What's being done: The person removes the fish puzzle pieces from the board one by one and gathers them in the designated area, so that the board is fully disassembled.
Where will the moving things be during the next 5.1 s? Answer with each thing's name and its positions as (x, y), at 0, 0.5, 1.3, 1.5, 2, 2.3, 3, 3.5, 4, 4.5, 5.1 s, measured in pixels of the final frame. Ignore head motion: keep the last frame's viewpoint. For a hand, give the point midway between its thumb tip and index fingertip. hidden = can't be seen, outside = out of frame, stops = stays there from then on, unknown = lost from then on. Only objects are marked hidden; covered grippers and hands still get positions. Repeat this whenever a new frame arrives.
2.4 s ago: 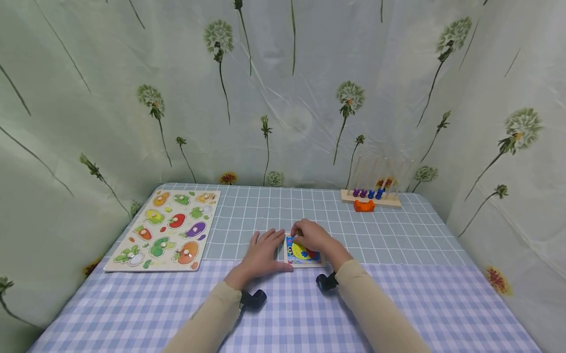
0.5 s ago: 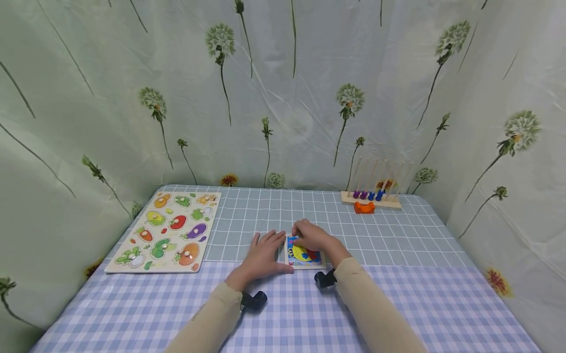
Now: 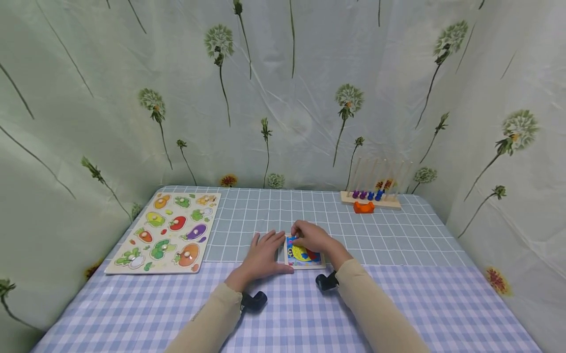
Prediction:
blue fish-tail corner puzzle piece: (292, 240) (292, 239) (295, 237) (301, 233) (325, 230) (339, 233) (348, 233) (349, 234) (348, 233) hidden hidden
right hand: (290, 240) (289, 240) (293, 234) (299, 229) (321, 228) (335, 230) (345, 233) (344, 235) (344, 234) (341, 230) (307, 234)

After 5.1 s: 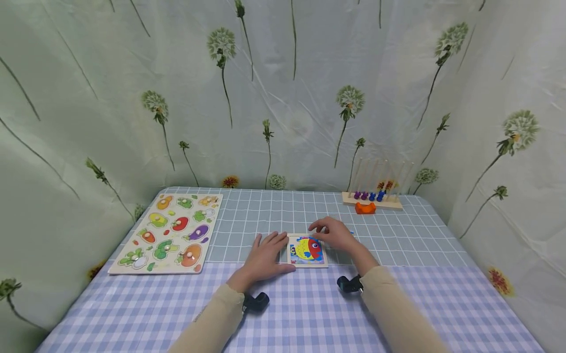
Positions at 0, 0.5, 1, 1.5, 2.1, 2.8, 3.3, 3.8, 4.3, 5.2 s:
right hand: (309, 235) (298, 241) stops

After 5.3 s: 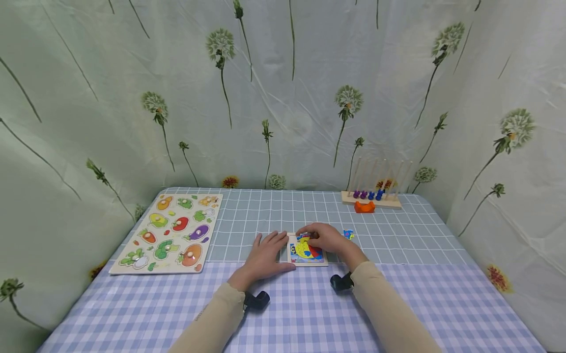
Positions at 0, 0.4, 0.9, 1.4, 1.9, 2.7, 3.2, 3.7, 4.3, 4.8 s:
yellow, blue and red fish-back puzzle piece: (304, 238) (303, 239) (304, 238) (304, 238) (304, 237) (307, 234) (331, 226) (358, 228) (364, 234) (365, 234)
right hand: (299, 240) (299, 240) (299, 239) (300, 237) (300, 236) (304, 231) (330, 224) (359, 226) (366, 233) (364, 235)

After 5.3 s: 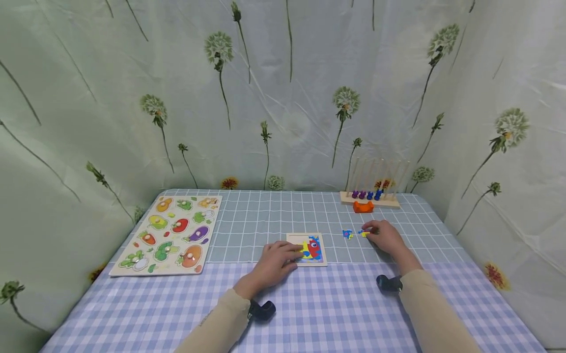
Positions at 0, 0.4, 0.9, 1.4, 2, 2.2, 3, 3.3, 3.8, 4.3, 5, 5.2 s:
right hand: (364, 234) (355, 225) (328, 230) (312, 238) stops

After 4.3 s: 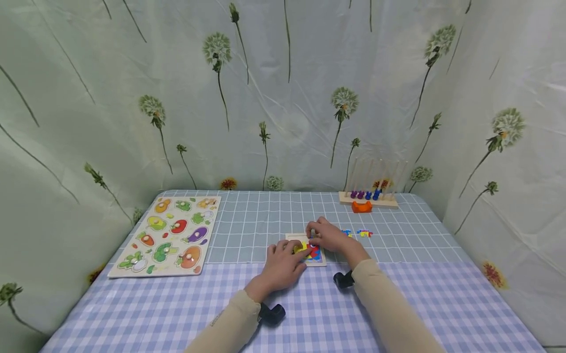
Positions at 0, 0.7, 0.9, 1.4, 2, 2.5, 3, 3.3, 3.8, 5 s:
blue and red fish-head corner puzzle piece: (314, 241) (313, 241) (313, 241) (314, 240) (314, 238) (314, 236) (316, 231) (329, 228) (360, 224) (381, 232)
right hand: (307, 241) (309, 239) (309, 241) (309, 244) (308, 239) (308, 237) (312, 231) (325, 225) (358, 221) (382, 233)

